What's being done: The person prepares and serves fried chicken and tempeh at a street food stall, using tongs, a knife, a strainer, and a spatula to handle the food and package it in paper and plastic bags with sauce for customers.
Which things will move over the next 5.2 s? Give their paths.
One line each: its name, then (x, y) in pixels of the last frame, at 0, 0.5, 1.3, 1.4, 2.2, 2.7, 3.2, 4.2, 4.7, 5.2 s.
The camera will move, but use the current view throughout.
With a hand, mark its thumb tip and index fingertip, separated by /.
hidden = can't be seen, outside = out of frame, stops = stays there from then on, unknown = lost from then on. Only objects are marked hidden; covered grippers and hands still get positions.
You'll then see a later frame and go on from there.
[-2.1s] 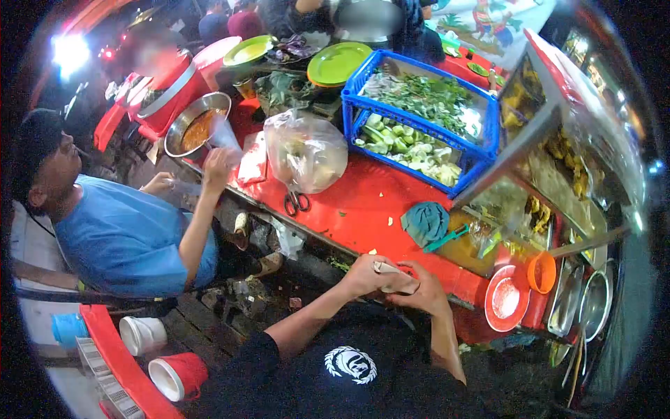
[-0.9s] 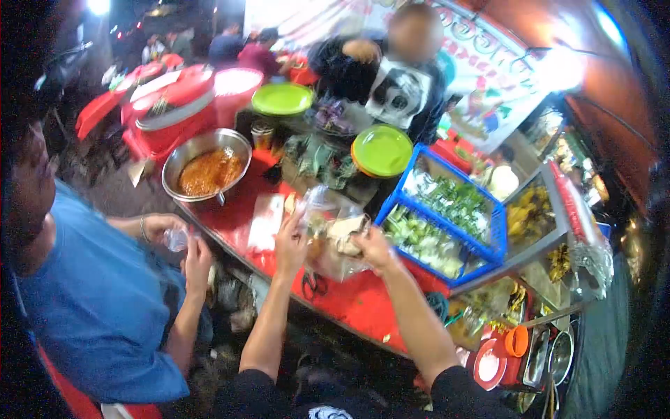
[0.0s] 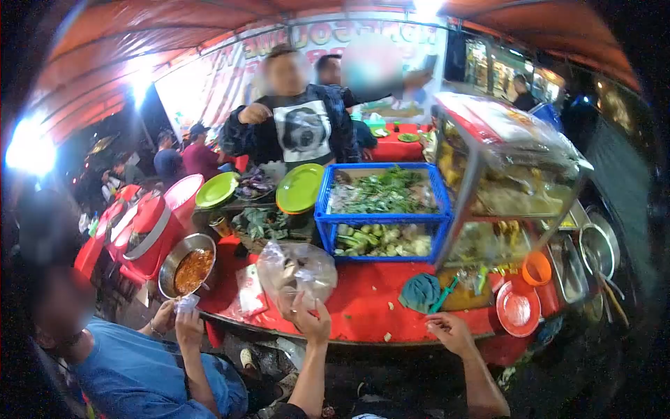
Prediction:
fine mesh strainer with metal handle: hidden hidden (598, 260) (598, 260) (598, 260) (599, 259) (610, 245) (579, 310) (568, 313) (618, 275)
wooden-handled wire skimmer and spatula: hidden (601, 284) (601, 284) (601, 284) (601, 284) (606, 287) (618, 265) (601, 277) stops
left hand: (315, 301)/(304, 293) (540, 343)/(544, 319) (636, 281)/(638, 266) unknown
right hand: (431, 327)/(430, 319) (526, 402)/(526, 398) (579, 391)/(580, 388) (586, 386)/(588, 382) (625, 299)/(620, 298) (620, 286)/(617, 286) (628, 290)/(626, 291) (581, 344)/(586, 335) (572, 342)/(575, 331) (619, 326)/(617, 326)

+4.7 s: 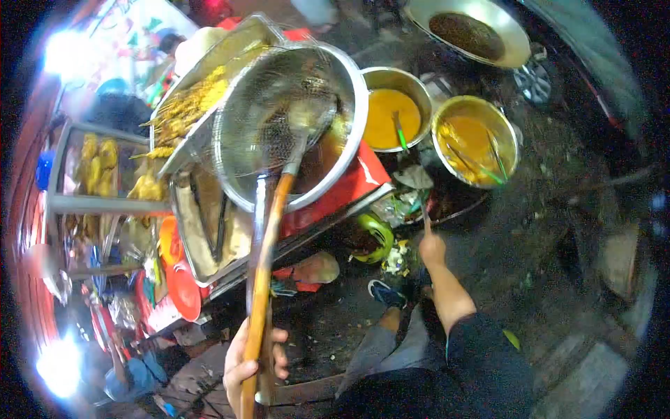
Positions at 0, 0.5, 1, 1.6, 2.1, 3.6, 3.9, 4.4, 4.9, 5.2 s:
fine mesh strainer with metal handle: (415, 177) (439, 118) (253, 135) (249, 127) (236, 131) (182, 125) (184, 134) (202, 155) (219, 148) (211, 153)
wooden-handled wire skimmer and spatula: (274, 199) (273, 217) (280, 218) (283, 200) (278, 224) (210, 238) (215, 235) (234, 244) (245, 239) (244, 242)
black tongs: (209, 225) (209, 225) (209, 225) (202, 197) (110, 227) (280, 157) (301, 151) (270, 58) (253, 100) (260, 53)
left hand: (251, 364)/(259, 314) (250, 342)/(268, 314) (260, 329)/(284, 315) (290, 322)/(303, 308) (253, 329)/(270, 306) (192, 384)/(198, 340) (200, 371)/(208, 332) (216, 376)/(226, 343) (215, 364)/(230, 332) (216, 369)/(229, 341)
right hand: (425, 241)/(431, 218) (445, 325)/(438, 317) (265, 335)/(268, 328) (204, 222)/(209, 196) (125, 237)/(137, 201) (302, 182)/(318, 155) (353, 194)/(364, 153) (284, 97)/(317, 49) (276, 127)/(305, 86) (269, 102)/(284, 58)

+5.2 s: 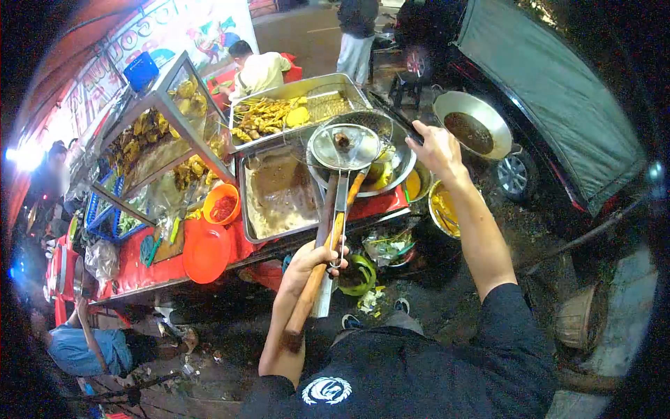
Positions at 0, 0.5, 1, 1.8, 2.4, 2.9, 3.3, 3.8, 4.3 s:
fine mesh strainer with metal handle: (344, 147) (356, 143) (337, 120) (317, 129) (408, 98) (490, 91) (499, 110) (506, 112) (511, 109)
wooden-handled wire skimmer and spatula: (338, 204) (346, 204) (327, 188) (315, 192) (392, 152) (482, 120) (496, 133) (506, 136) (509, 134)
black tongs: (396, 115) (406, 138) (393, 227) (279, 196) stops
round steel bowl: (363, 154) (363, 154) (363, 154) (363, 154) (429, 143) (515, 150) (533, 128) (518, 111) (510, 101)
left hand: (334, 254)/(342, 241) (337, 253)/(347, 238) (317, 256)/(325, 235) (307, 262)/(318, 241) (369, 212)/(374, 198) (481, 143)/(479, 140) (497, 149)/(497, 152) (510, 149)/(510, 153) (514, 150)/(512, 151)
right hand: (410, 138)/(417, 126) (419, 157)/(425, 144) (425, 255)/(421, 247) (396, 183)/(393, 187) (461, 166)/(460, 160) (537, 165)/(536, 162) (549, 141)/(549, 139) (531, 124)/(534, 123) (527, 118)/(528, 116)

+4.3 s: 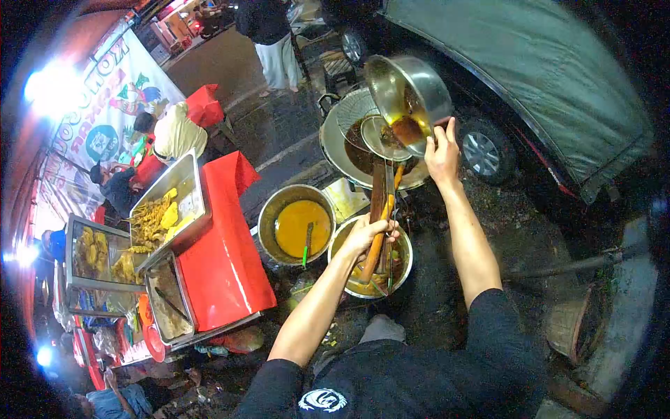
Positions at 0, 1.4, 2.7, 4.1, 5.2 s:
fine mesh strainer with metal handle: (387, 137) (373, 139) (380, 129) (342, 118) (162, 325)
wooden-handled wire skimmer and spatula: (385, 189) (370, 188) (376, 178) (347, 177) (210, 326)
round steel bowl: (409, 103) (436, 105) (403, 100) (415, 143) (201, 275)
left hand: (389, 222)/(393, 218) (367, 223)/(372, 215) (390, 211)/(392, 214) (324, 247)/(336, 227) (204, 384)/(210, 377)
right hand: (432, 137)/(435, 131) (457, 139)/(461, 134) (440, 135)/(441, 131) (437, 174)/(439, 169) (200, 372)/(213, 372)

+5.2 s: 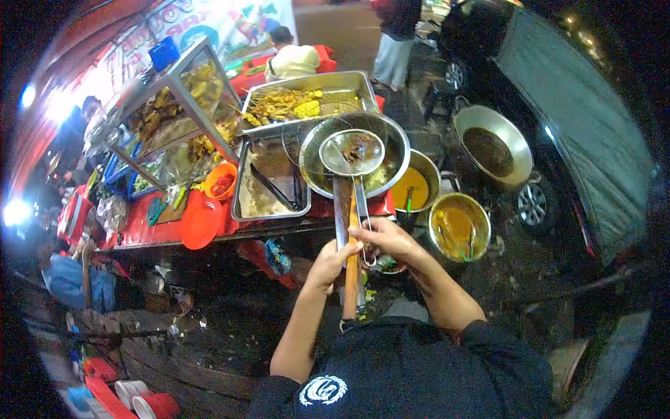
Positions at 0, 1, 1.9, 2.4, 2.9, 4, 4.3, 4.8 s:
fine mesh strainer with metal handle: (352, 153) (452, 209) (389, 248) (407, 223) (519, 136) (490, 140) (493, 138) (534, 142)
wooden-handled wire skimmer and spatula: (348, 204) (335, 193) stops
left hand: (359, 245)/(361, 244) (312, 307)/(322, 312) (290, 391)/(294, 394) (312, 354)/(316, 357) (352, 328)/(354, 330) (481, 221)/(477, 223) (600, 178)/(589, 180) (597, 164)/(584, 179)
right hand: (355, 230)/(362, 240) (483, 309)/(475, 303) (403, 270)/(403, 258) (423, 290)/(420, 283) (528, 199)/(526, 199) (506, 175)/(502, 175) (503, 177)/(498, 177) (538, 171)/(538, 171)

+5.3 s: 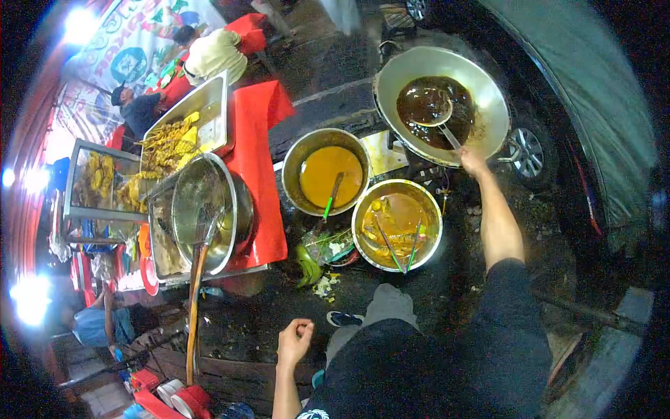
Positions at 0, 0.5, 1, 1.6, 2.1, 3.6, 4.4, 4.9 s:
fine mesh strainer with metal handle: (430, 106) (416, 104) (431, 106) (362, 47) (218, 189) (234, 197) stops
wooden-handled wire skimmer and spatula: (199, 262) (199, 262) (202, 273) (201, 277) (209, 283) (219, 262) stops
left hand: (310, 326)/(307, 324) (206, 357)/(209, 348) (186, 356)/(195, 331) (216, 384)/(207, 358) (224, 387)/(211, 361) (268, 378)/(272, 382) (215, 334)/(219, 331) (215, 334)/(218, 335)
right hand: (460, 149)/(460, 152) (441, 168)/(435, 167) (444, 167)/(441, 173) (411, 192)/(402, 176) (235, 297)/(232, 286) (238, 316)/(233, 307) (322, 344)/(315, 347) (298, 379)/(294, 384)

